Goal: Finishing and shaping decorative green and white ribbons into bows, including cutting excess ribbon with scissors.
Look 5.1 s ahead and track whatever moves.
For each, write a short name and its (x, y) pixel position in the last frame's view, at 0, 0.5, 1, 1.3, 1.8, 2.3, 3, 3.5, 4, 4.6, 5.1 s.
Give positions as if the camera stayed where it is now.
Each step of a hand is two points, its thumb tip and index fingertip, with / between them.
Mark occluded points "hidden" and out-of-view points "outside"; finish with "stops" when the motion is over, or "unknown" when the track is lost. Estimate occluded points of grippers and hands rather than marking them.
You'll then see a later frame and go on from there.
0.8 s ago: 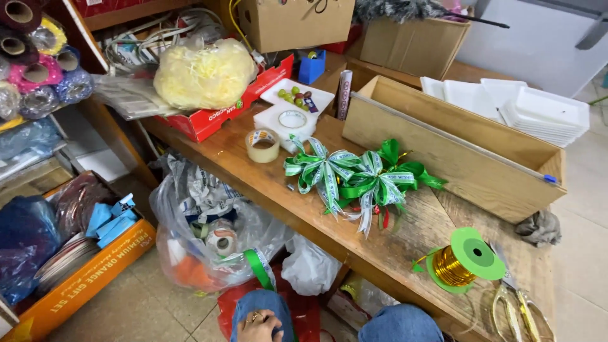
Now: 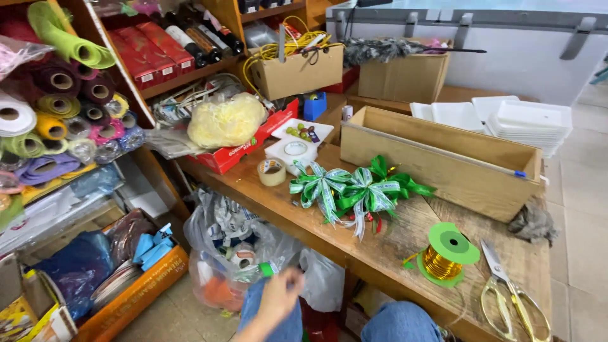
green and white ribbon bow: (320, 181) (322, 179) (311, 202) (326, 273) (340, 335) (349, 337) (344, 325) (325, 320) (299, 318) (252, 297) (255, 278)
green and white ribbon bow: hidden hidden (314, 188) (314, 188) (314, 188) (314, 188) (314, 188) (314, 188) (314, 188) (314, 188) (335, 237)
left hand: (303, 279)/(304, 278) (310, 189)/(305, 185) (309, 197)/(310, 195) (311, 259)/(313, 255) (335, 334)/(335, 310) (335, 319)/(330, 325) (335, 324)/(337, 318) (322, 324)/(320, 319) (307, 315)/(306, 307) (252, 274)/(253, 281) (256, 276)/(258, 270)

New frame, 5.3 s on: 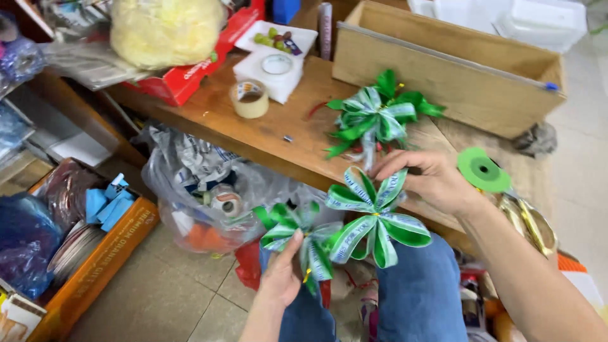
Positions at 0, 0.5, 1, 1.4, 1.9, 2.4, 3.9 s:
green and white ribbon bow: (302, 236) (345, 239) (343, 212) (289, 202) (272, 219) (286, 220) (318, 227)
green and white ribbon bow: (376, 215) (398, 253) (377, 216) (353, 177) (372, 104) (346, 124) (316, 131)
green and white ribbon bow with long tails: (377, 113) (377, 113) (377, 113) (377, 113) (377, 113) (377, 113) (421, 153)
left hand: (301, 234)/(306, 225) (381, 261)/(371, 239) (329, 230)/(337, 220) (293, 218)/(290, 216) (277, 231)/(276, 231) (291, 231)/(290, 226) (319, 237)/(319, 235)
right hand: (385, 179)/(378, 179) (450, 245)/(420, 225) (396, 224)/(394, 216) (373, 146)/(363, 141) (396, 103)/(399, 78) (359, 112)/(369, 89) (448, 142)/(457, 136)

